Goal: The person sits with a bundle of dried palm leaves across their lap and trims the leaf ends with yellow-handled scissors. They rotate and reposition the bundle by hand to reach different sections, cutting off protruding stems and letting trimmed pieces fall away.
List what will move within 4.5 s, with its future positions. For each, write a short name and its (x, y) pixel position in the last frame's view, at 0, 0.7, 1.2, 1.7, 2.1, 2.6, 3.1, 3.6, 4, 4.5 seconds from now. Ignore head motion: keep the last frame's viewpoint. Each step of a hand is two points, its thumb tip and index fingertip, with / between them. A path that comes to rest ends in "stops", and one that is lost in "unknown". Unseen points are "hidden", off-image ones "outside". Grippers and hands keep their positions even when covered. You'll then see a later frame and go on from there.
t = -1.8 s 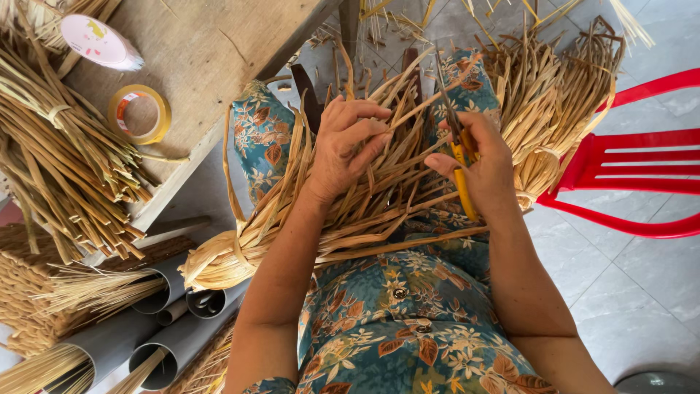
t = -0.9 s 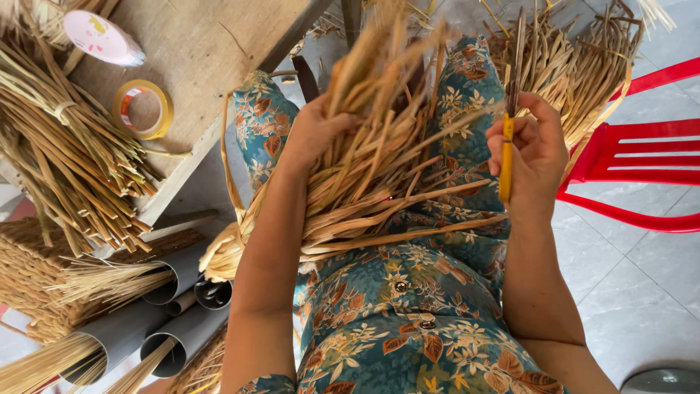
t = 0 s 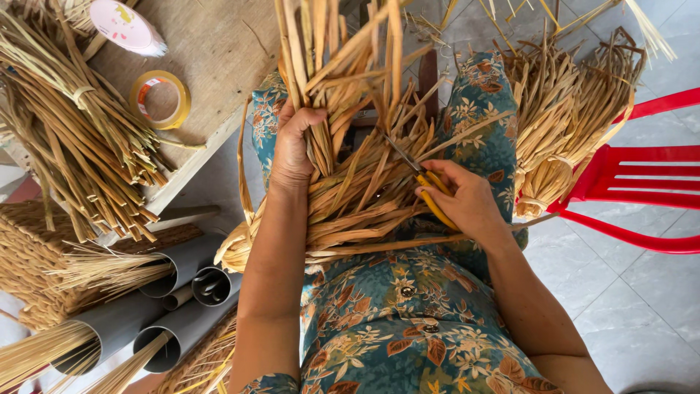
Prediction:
yellow-handled scissors: (422, 176) (429, 166) (415, 136) (408, 144) (406, 141) (444, 135) (417, 160) (410, 152) (410, 155) (437, 152)
left hand: (319, 116)/(321, 85) (336, 102)/(334, 80) (341, 100)/(342, 87) (360, 111)/(350, 87) (364, 116)/(356, 92) (357, 111)/(354, 92) (347, 110)/(343, 87) (355, 119)/(348, 94) (357, 121)/(353, 95) (358, 119)/(351, 90)
right hand: (418, 191)/(425, 165) (419, 201)/(427, 143) (407, 162)/(419, 121) (404, 175)/(413, 129) (402, 172)/(411, 125) (424, 160)/(439, 121) (406, 182)/(418, 144) (400, 180)/(412, 135) (397, 179)/(411, 137) (424, 170)/(436, 134)

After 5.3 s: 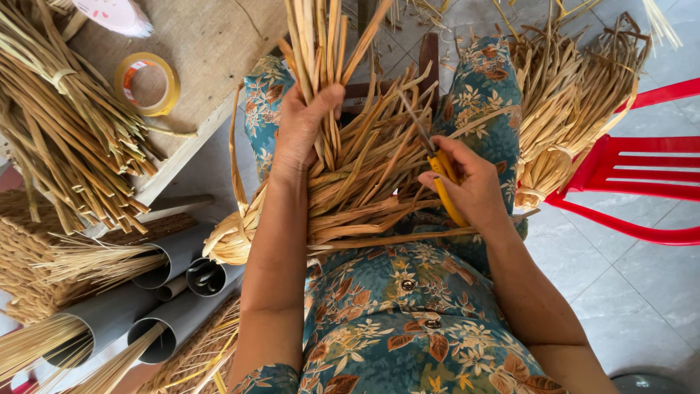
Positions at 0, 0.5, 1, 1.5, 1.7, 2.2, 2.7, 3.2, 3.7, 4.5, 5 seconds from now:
yellow-handled scissors: (434, 158) (428, 162) (414, 165) (470, 154) (426, 164) (435, 202) (455, 183) (514, 183) (443, 129) (424, 136) (451, 135)
tied bundle of dried palm leaves: (331, 190) (333, 193) (331, 193) (335, 195) (348, 212) (349, 208) (349, 192) (352, 194) stops
left hand: (340, 88)/(335, 82) (360, 131)/(360, 108) (362, 133)/(358, 101) (375, 135)/(363, 103) (402, 173)/(409, 131) (409, 161)/(367, 150) (371, 113)/(371, 90) (368, 87)/(375, 70) (356, 83)/(384, 83) (380, 103)/(387, 96) (360, 88)/(382, 91)
right hand: (422, 178)/(435, 139) (416, 187)/(430, 145) (403, 185)/(415, 150) (449, 172)/(459, 135) (418, 187)/(432, 136) (433, 215)/(432, 183) (447, 202)/(451, 163) (495, 209)/(503, 154) (426, 161)/(445, 114) (409, 165)/(426, 115) (428, 164)/(445, 120)

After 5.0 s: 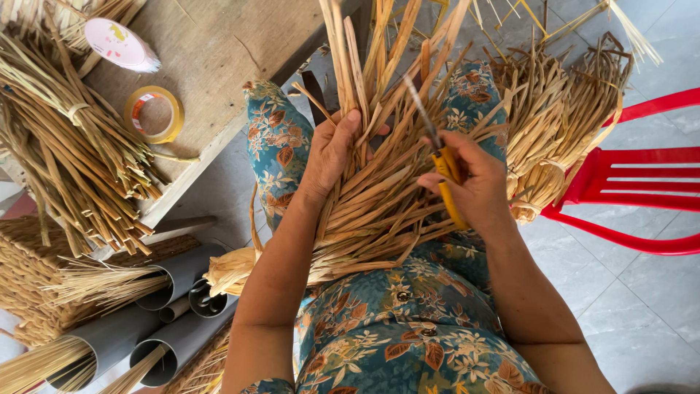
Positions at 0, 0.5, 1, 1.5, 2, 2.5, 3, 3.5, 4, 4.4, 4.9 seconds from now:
yellow-handled scissors: (441, 153) (433, 148) (452, 154) (431, 155) (449, 153) (449, 133) (462, 126) (471, 128) (466, 133) (464, 137) (485, 126)
left hand: (352, 112)/(375, 114) (366, 124)/(368, 119) (357, 119)/(364, 112) (363, 124)/(371, 125) (365, 127)/(361, 88) (360, 126)/(365, 101) (360, 130)/(365, 105) (364, 131)/(369, 107) (364, 132)/(370, 107) (363, 133)/(369, 118) (359, 130)/(373, 105)
right hand: (419, 181)/(435, 139) (418, 171)/(431, 135) (431, 176)/(442, 138) (412, 179)/(427, 142) (423, 180)/(437, 138) (423, 159)/(446, 108) (436, 153)/(459, 105) (442, 158)/(472, 103) (442, 162)/(467, 113) (444, 165)/(463, 118) (463, 148)/(467, 123)

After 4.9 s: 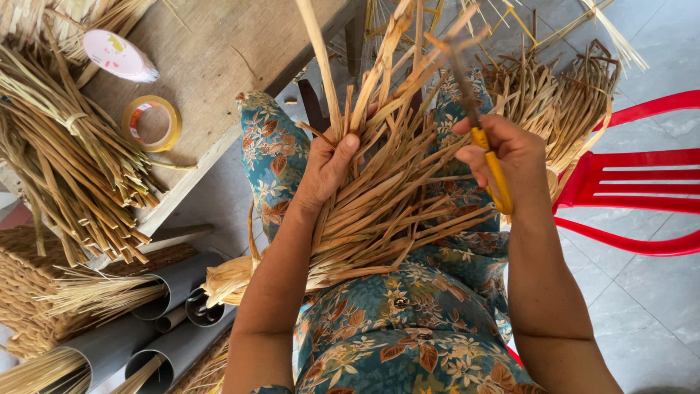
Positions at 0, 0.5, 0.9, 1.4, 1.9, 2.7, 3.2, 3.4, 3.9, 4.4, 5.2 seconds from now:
yellow-handled scissors: (478, 131) (425, 157) (425, 151) (435, 154) (446, 163) (462, 155) (486, 142) (474, 146) (450, 136) (454, 120) (480, 100)
left hand: (355, 136)/(368, 112) (365, 128)/(365, 104) (372, 129)/(368, 105) (371, 131)/(370, 112) (364, 131)/(360, 108) (353, 132)/(359, 118) (332, 137)/(341, 132) (330, 137)/(341, 134) (335, 145)/(350, 135) (343, 146)/(358, 138) (360, 124)/(367, 112)
right hand: (457, 153)/(460, 129) (407, 191)/(428, 143) (403, 184)/(427, 135) (413, 176)/(428, 142) (418, 189)/(442, 142) (440, 167)/(443, 145) (481, 162)/(459, 137) (472, 164)/(451, 134) (438, 157)/(431, 126) (454, 134)/(431, 122) (437, 133)/(472, 75)

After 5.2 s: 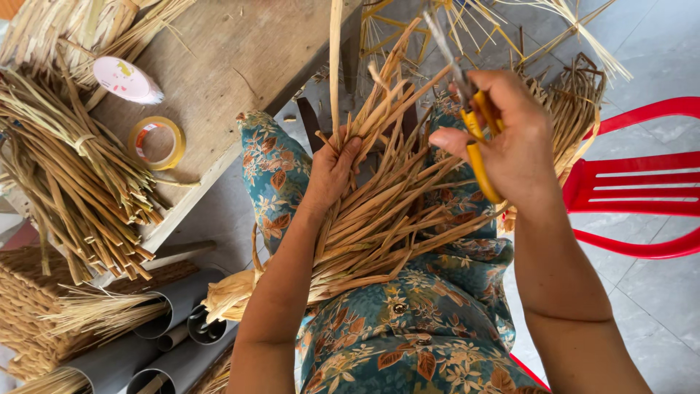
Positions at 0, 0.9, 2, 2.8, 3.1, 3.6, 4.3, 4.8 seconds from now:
yellow-handled scissors: (470, 112) (440, 134) (473, 189) (620, 203) (515, 174) (498, 181) (491, 209) (520, 206)
tied bundle of dried palm leaves: (350, 230) (351, 237) (347, 245) (327, 194) (342, 195) (335, 204) (329, 207) (326, 204)
left hand: (357, 138)/(364, 127) (364, 142)/(366, 128) (363, 230)/(334, 184) (408, 243)/(428, 185) (378, 206)/(381, 179) (399, 178)/(391, 156) (415, 194)/(405, 175) (388, 162)/(393, 142)
right hand: (431, 144)/(462, 89) (411, 166)/(448, 123) (450, 202)/(459, 176) (600, 224)/(582, 191) (498, 179)/(495, 164) (476, 189)/(481, 171) (472, 219)/(480, 208) (501, 223)/(518, 193)

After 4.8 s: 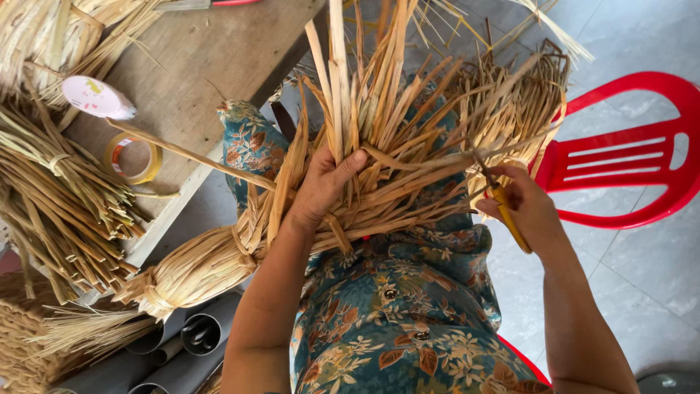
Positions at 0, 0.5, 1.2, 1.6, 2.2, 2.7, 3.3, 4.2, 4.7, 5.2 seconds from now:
yellow-handled scissors: (495, 188) (509, 204) (473, 185) (473, 189) (472, 195) (463, 176) (462, 214) (444, 188) (495, 154) (495, 132)
tied bundle of dried palm leaves: (306, 202) (303, 211) (303, 213) (306, 216) (306, 218) (306, 219) (305, 223) (304, 219) stops
left hand: (362, 156)/(366, 137) (372, 161)/(375, 146) (385, 177)/(388, 165) (388, 184)/(390, 174) (374, 175)/(379, 178) (381, 176)/(386, 159) (391, 174)/(390, 148) (390, 174)/(388, 147) (383, 178)/(388, 146) (380, 182)/(383, 163)
right hand: (479, 206)/(493, 177) (482, 242)/(515, 173) (454, 213)/(466, 157) (452, 223)/(467, 161) (449, 222)/(466, 163) (445, 207)/(466, 150) (442, 242)/(458, 178) (424, 215)/(441, 164) (467, 178)/(484, 132) (469, 154)/(483, 114)

